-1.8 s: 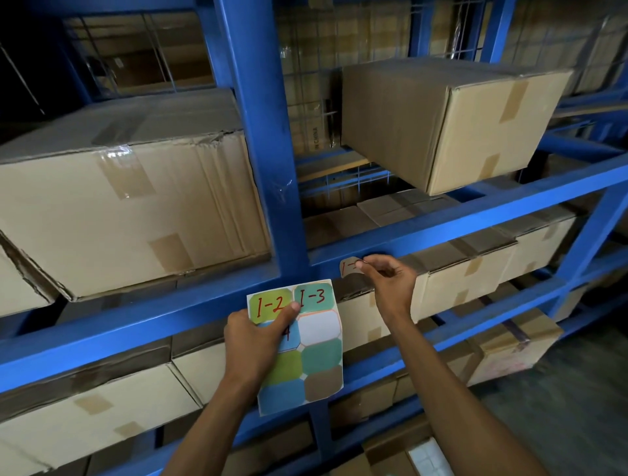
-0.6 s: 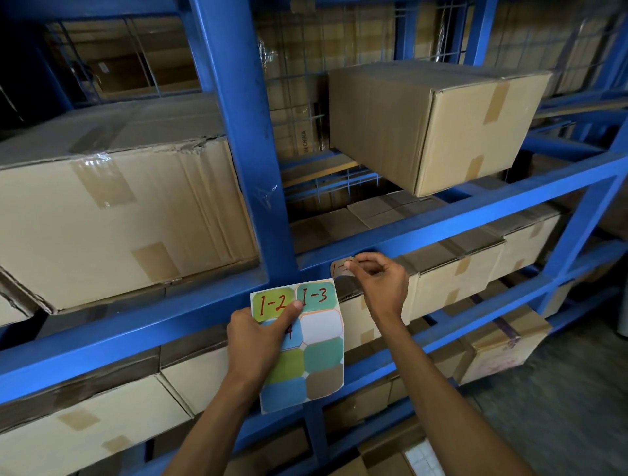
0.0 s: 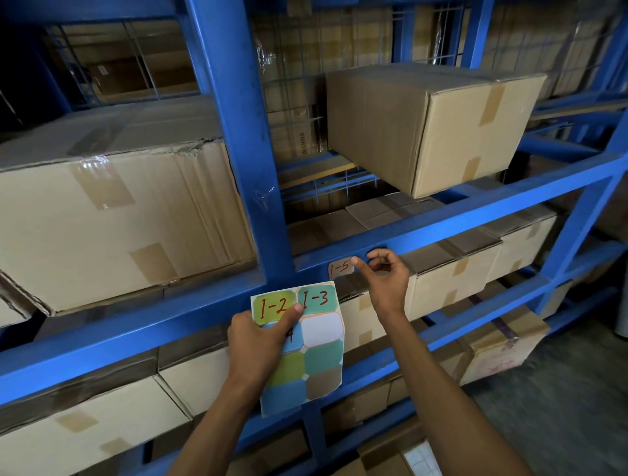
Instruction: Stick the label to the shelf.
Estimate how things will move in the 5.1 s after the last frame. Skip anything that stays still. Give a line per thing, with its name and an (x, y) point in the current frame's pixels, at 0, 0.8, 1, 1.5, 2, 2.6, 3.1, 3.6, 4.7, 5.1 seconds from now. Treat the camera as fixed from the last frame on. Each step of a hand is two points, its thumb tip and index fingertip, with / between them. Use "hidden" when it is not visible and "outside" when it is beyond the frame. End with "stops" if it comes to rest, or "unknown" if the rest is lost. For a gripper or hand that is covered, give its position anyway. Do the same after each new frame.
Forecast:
multicolored label sheet: (299, 347) (281, 350) (279, 352) (272, 353) (260, 330) (245, 289) (224, 209) (225, 143) (242, 98) (245, 105)
teal 1-3 label: (317, 298) (298, 298) (296, 299) (288, 297) (286, 269) (269, 234) (315, 10) outside outside outside
blue 1-4 label: (290, 337) (271, 338) (269, 340) (260, 340) (247, 315) (223, 269) (203, 184) (200, 111) (219, 67) (222, 74)
green 1-2 label: (274, 306) (253, 308) (251, 310) (240, 310) (229, 279) (209, 230) (182, 134) (172, 49) outside (194, 11)
left hand: (299, 305)/(292, 312) (281, 307)/(274, 314) (278, 309)/(271, 315) (266, 307)/(264, 313) (254, 277)/(257, 282) (237, 230)/(239, 241) (213, 134)/(219, 148) (201, 39)/(203, 70) outside/(224, 30) (231, 7)/(231, 36)
right hand: (354, 261)/(366, 258) (327, 275)/(359, 260) (325, 268)/(360, 257) (340, 254)/(348, 258) (288, 275)/(294, 249) (284, 225)/(284, 221) (329, 12)/outside outside outside outside

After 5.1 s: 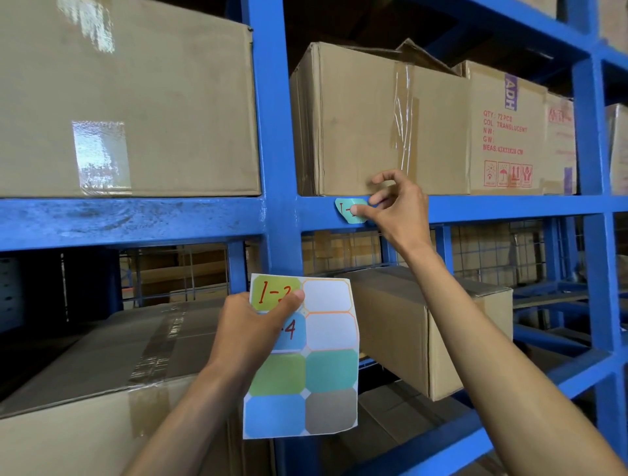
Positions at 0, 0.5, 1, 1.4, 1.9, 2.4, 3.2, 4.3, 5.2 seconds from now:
multicolored label sheet: (303, 353) (303, 356) (306, 359) (300, 363) (267, 405) outside outside outside outside
blue 1-4 label: (289, 331) (289, 333) (290, 337) (284, 340) (245, 386) (168, 458) outside outside outside
green 1-2 label: (276, 292) (275, 295) (277, 299) (270, 302) (229, 346) (146, 412) outside outside outside
left hand: (301, 292)/(297, 305) (302, 295)/(296, 307) (300, 298)/(294, 309) (296, 300)/(291, 311) (247, 339)/(261, 357) (146, 393)/(190, 414) outside outside outside
right hand: (351, 209)/(371, 187) (365, 217)/(379, 202) (336, 220)/(333, 208) (338, 220)/(338, 191) (292, 332)/(288, 303) outside/(190, 399) outside outside outside

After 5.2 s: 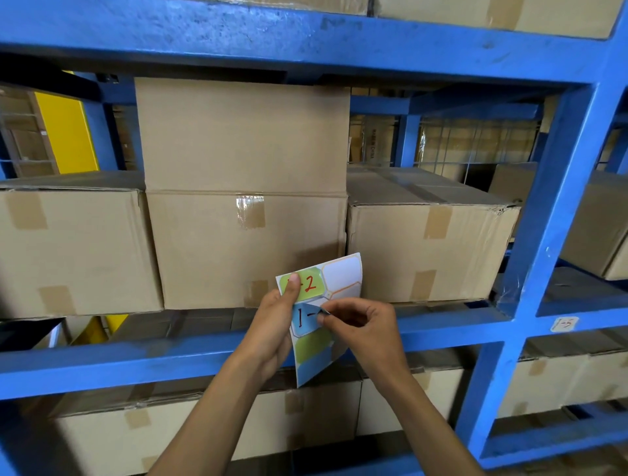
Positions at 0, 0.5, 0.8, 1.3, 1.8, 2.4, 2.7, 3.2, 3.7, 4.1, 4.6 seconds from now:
multicolored label sheet: (321, 318) (309, 325) (308, 359) (298, 409) (293, 413) (298, 413) (299, 410) (303, 411) (300, 410) (294, 410) (288, 410)
blue 1-4 label: (309, 316) (304, 318) (348, 326) (380, 353) (357, 349) (357, 349) (357, 349) (356, 348) (360, 347) stops
green 1-2 label: (301, 285) (287, 287) (290, 317) (282, 362) (276, 368) (281, 368) (282, 364) (285, 365) (283, 364) (277, 363) (271, 363)
left hand: (295, 276)/(317, 285) (283, 275)/(305, 288) (290, 307)/(305, 321) (284, 352)/(294, 373) (277, 356)/(285, 377) (283, 355)/(290, 376) (284, 353)/(292, 375) (288, 353)/(296, 376) (286, 354)/(294, 377) (281, 352)/(289, 375) (275, 353)/(285, 374)
right hand: (318, 315)/(322, 306) (316, 315)/(320, 311) (359, 324)/(358, 317) (384, 353)/(389, 349) (362, 348)/(366, 345) (361, 346)/(366, 344) (361, 345)/(365, 343) (359, 341)/(370, 344) (374, 340)/(386, 348) (356, 356)/(378, 352) (346, 341)/(382, 350)

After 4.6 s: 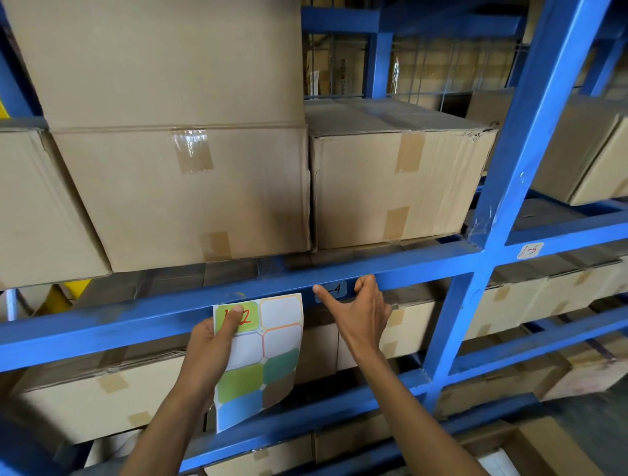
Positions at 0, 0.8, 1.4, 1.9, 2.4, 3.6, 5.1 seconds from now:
multicolored label sheet: (259, 360) (285, 337) (299, 323) (304, 305) (315, 282) (301, 91) (303, 101)
green 1-2 label: (237, 317) (261, 290) (277, 273) (292, 240) (328, 211) outside outside
left hand: (241, 307)/(253, 326) (249, 272)/(285, 293) (271, 257)/(307, 270) (289, 260)/(309, 254) (291, 223)/(321, 239) (273, 5)/(290, 36) (277, 24)/(292, 47)
right hand: (317, 287)/(355, 293) (276, 294)/(289, 260) (291, 271)/(295, 264) (302, 239)/(302, 234) (323, 208)/(323, 208) outside outside

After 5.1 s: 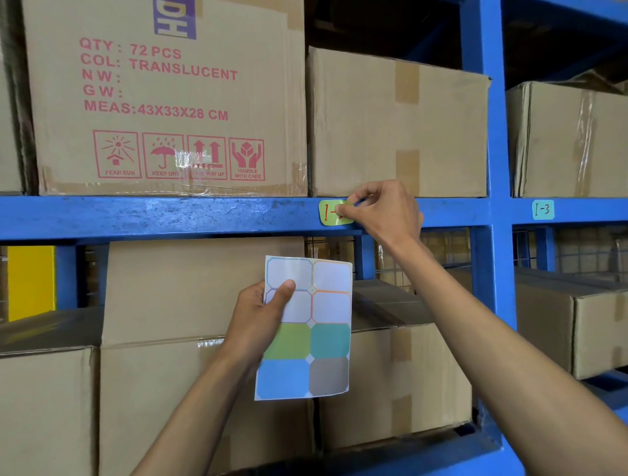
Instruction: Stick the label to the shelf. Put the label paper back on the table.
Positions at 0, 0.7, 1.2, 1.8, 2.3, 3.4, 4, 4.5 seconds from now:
multicolored label sheet: (307, 327) (313, 336) (310, 338) (319, 349) (322, 342) outside hidden hidden
green 1-2 label: (336, 212) (337, 212) (335, 212) (331, 214) (334, 213) (372, 217) hidden hidden
left hand: (290, 281)/(300, 290) (296, 292)/(305, 301) (292, 293)/(302, 303) (305, 303)/(315, 310) (304, 291)/(316, 303) outside unknown
right hand: (336, 204)/(350, 204) (343, 222)/(361, 209) (312, 208)/(359, 200) (314, 192)/(357, 210) (340, 218)/(360, 227) outside unknown

